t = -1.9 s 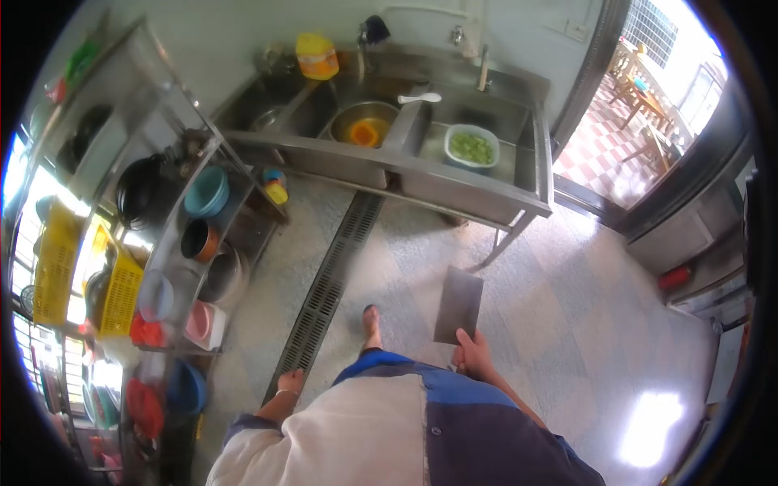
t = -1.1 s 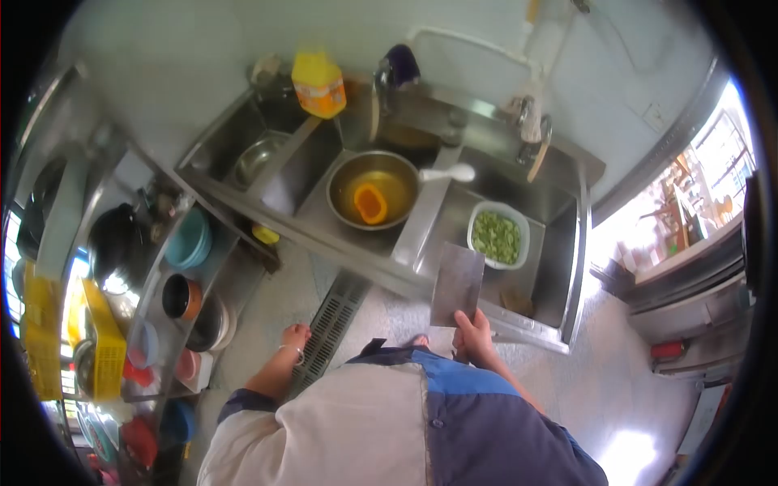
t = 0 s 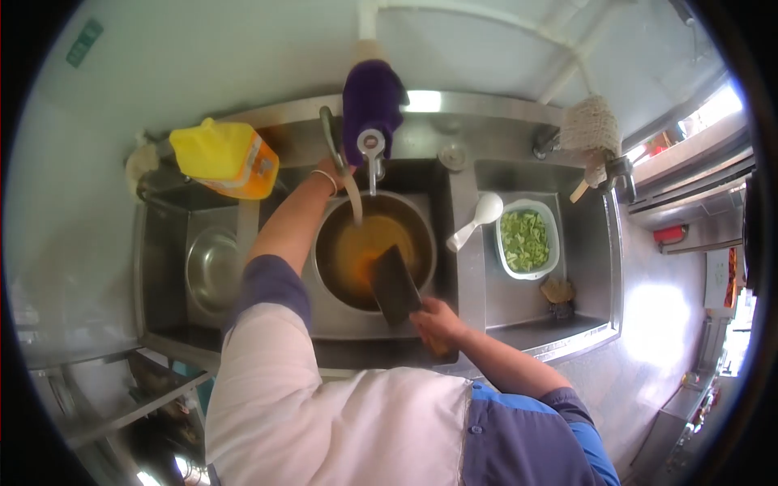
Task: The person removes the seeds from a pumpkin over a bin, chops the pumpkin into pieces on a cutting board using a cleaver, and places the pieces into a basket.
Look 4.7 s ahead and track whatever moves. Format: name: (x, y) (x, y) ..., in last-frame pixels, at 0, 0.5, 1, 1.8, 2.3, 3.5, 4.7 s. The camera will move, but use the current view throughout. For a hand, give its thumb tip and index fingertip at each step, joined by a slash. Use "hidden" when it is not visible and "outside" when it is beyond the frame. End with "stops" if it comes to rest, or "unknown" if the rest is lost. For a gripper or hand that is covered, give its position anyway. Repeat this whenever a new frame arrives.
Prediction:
cleaver with wooden handle: (399, 292) (386, 264) (368, 246) (372, 249) (420, 295) hidden outside
left hand: (356, 161)/(358, 146) (363, 216)/(365, 213) (358, 213)/(358, 194) (374, 210)/(369, 202) (343, 183)/(346, 181) unknown
right hand: (414, 316)/(413, 311) (392, 278)/(394, 280) (373, 257)/(374, 260) (388, 273)/(380, 263) (438, 325)/(432, 309) unknown

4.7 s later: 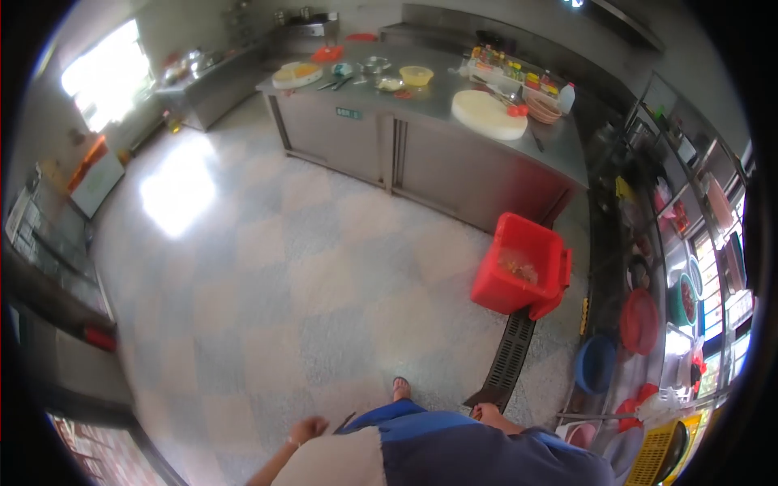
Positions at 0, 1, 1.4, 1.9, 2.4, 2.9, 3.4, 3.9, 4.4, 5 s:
cleaver with wooden handle: (483, 399) outside outside outside outside outside outside outside (513, 453) (526, 373)
peeled pumpkin half: hidden hidden hidden hidden hidden hidden hidden hidden outside (382, 256)
left hand: (322, 423)/(318, 422) outside unknown
right hand: (478, 402)/(478, 403) outside outside outside outside outside outside outside (506, 462)/(505, 466) (510, 385)/(510, 390)

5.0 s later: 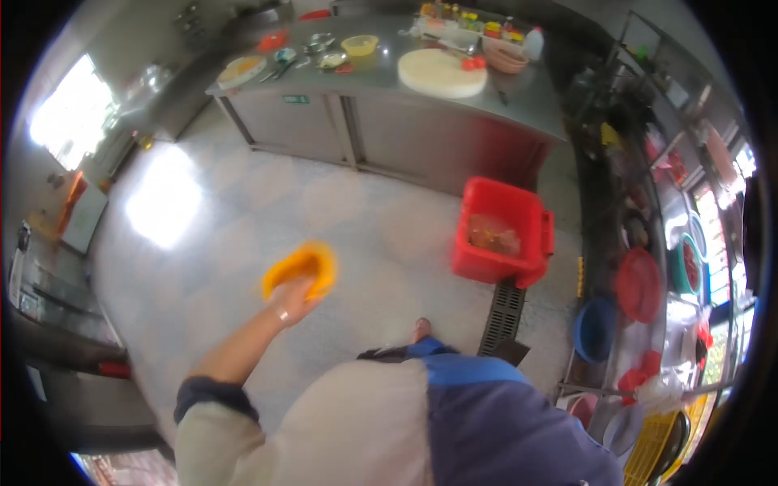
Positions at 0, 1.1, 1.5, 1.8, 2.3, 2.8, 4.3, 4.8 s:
cleaver with wooden handle: (512, 354) (435, 70) stops
peeled pumpkin half: (300, 272) (418, 63) (473, 63) (527, 96) (549, 130) (548, 144) stops
left hand: (320, 302)/(311, 288) (413, 84)/(415, 78) (463, 80)/(469, 77) (515, 102)/(522, 106) (553, 133)/(554, 148) (547, 162)/(542, 165) (550, 145)/(560, 151) (547, 149)/(550, 153)
right hand: (494, 369)/(495, 374) (445, 80)/(440, 72) (488, 97)/(483, 96) (534, 121)/(532, 114) (559, 156)/(555, 150) (557, 162)/(560, 164) (563, 172)/(561, 161) (561, 168)/(558, 158)

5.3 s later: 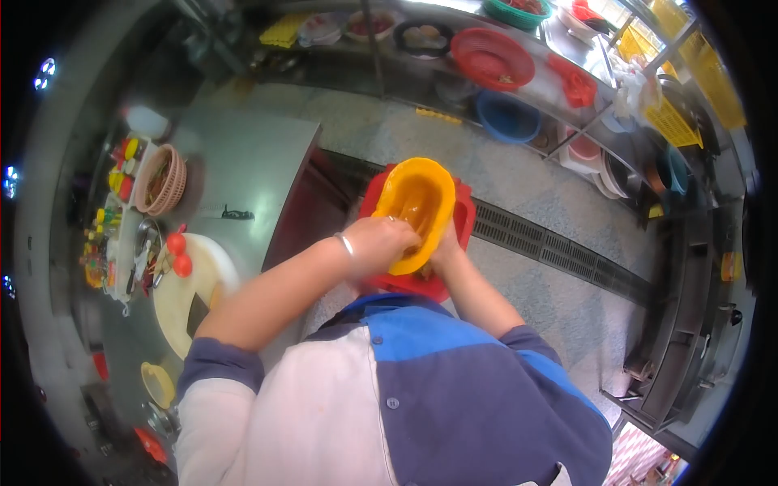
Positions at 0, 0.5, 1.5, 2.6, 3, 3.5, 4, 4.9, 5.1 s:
peeled pumpkin half: (415, 214) (426, 199) (418, 209) (422, 190) (420, 193) (418, 198) (414, 230) (420, 229) (425, 225)
left hand: (407, 260)/(410, 244) (423, 254)/(425, 232) (380, 207)/(384, 211) (390, 217)/(394, 193) (399, 219)/(406, 205) (369, 196)/(397, 197) (376, 192)/(411, 203) (375, 224)/(385, 213) (383, 248)/(391, 216)
right hand: (437, 188)/(408, 183) (456, 185)/(422, 177) (469, 187)/(436, 180) (465, 175)/(443, 166) unknown

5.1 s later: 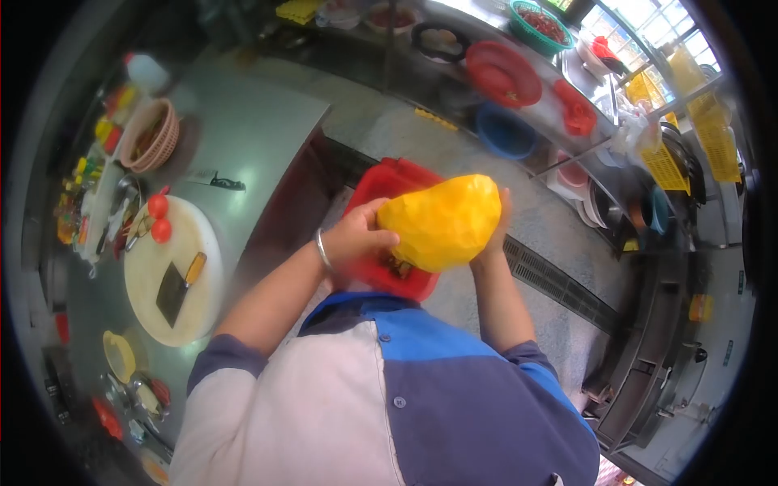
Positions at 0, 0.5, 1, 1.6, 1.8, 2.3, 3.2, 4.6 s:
cleaver with wooden handle: (175, 290) (175, 290) (175, 290) (159, 235) (301, 197) (368, 282) (388, 266) (468, 249)
peeled pumpkin half: (441, 222) (419, 220) (314, 230) (284, 250) (307, 240) (387, 227) (411, 218) (376, 211)
left hand: (400, 239)/(408, 208) (401, 256)/(404, 223) (328, 258)/(319, 236) (286, 271)/(284, 246) (307, 264)/(310, 246) (356, 238)/(381, 251) (395, 256)/(403, 252) (343, 191)/(368, 192)
right hand: (504, 187)/(469, 181) (419, 207)/(416, 198) (198, 276)/(178, 267) (197, 249)/(181, 234) (311, 249)/(299, 208) (424, 287)/(404, 258) (446, 275)/(434, 243) (463, 277)/(463, 284)

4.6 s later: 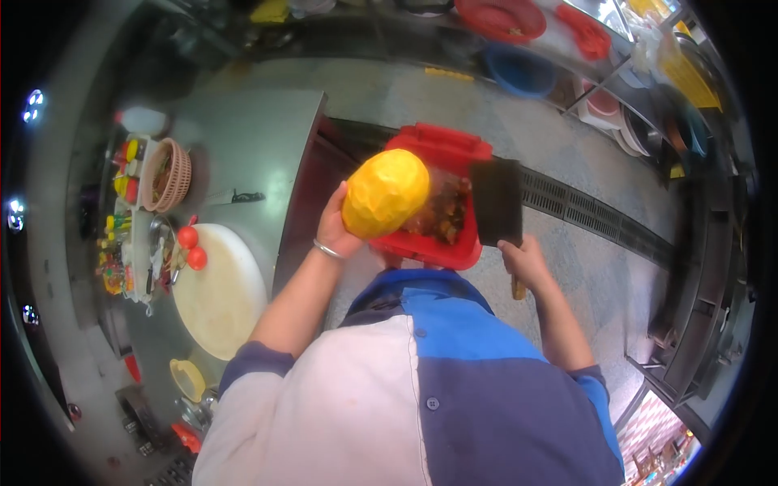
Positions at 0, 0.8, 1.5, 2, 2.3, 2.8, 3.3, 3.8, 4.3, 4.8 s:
cleaver with wooden handle: (500, 210) (471, 225) (456, 213) (440, 219) (473, 219) (383, 231) (182, 324) (163, 339) (163, 337) (169, 334)
peeled pumpkin half: (385, 193) (356, 197) (352, 186) (360, 178) (358, 190) (211, 285) (201, 317) stops
left hand: (344, 181)/(373, 175) (314, 194)/(339, 180) (312, 183)/(337, 170) (320, 177)/(342, 163) (321, 182)/(348, 172) (232, 318)/(220, 305) (223, 339)/(214, 332) (219, 340)/(208, 331) (219, 340)/(208, 332) (210, 340)/(205, 329)
right hand: (499, 243)/(501, 250) (475, 231)/(480, 239) (461, 241)/(463, 240) (457, 253)/(456, 247) (476, 239)/(479, 236) (414, 238)/(412, 221) (226, 314)/(221, 298) (198, 324)/(195, 315) stops

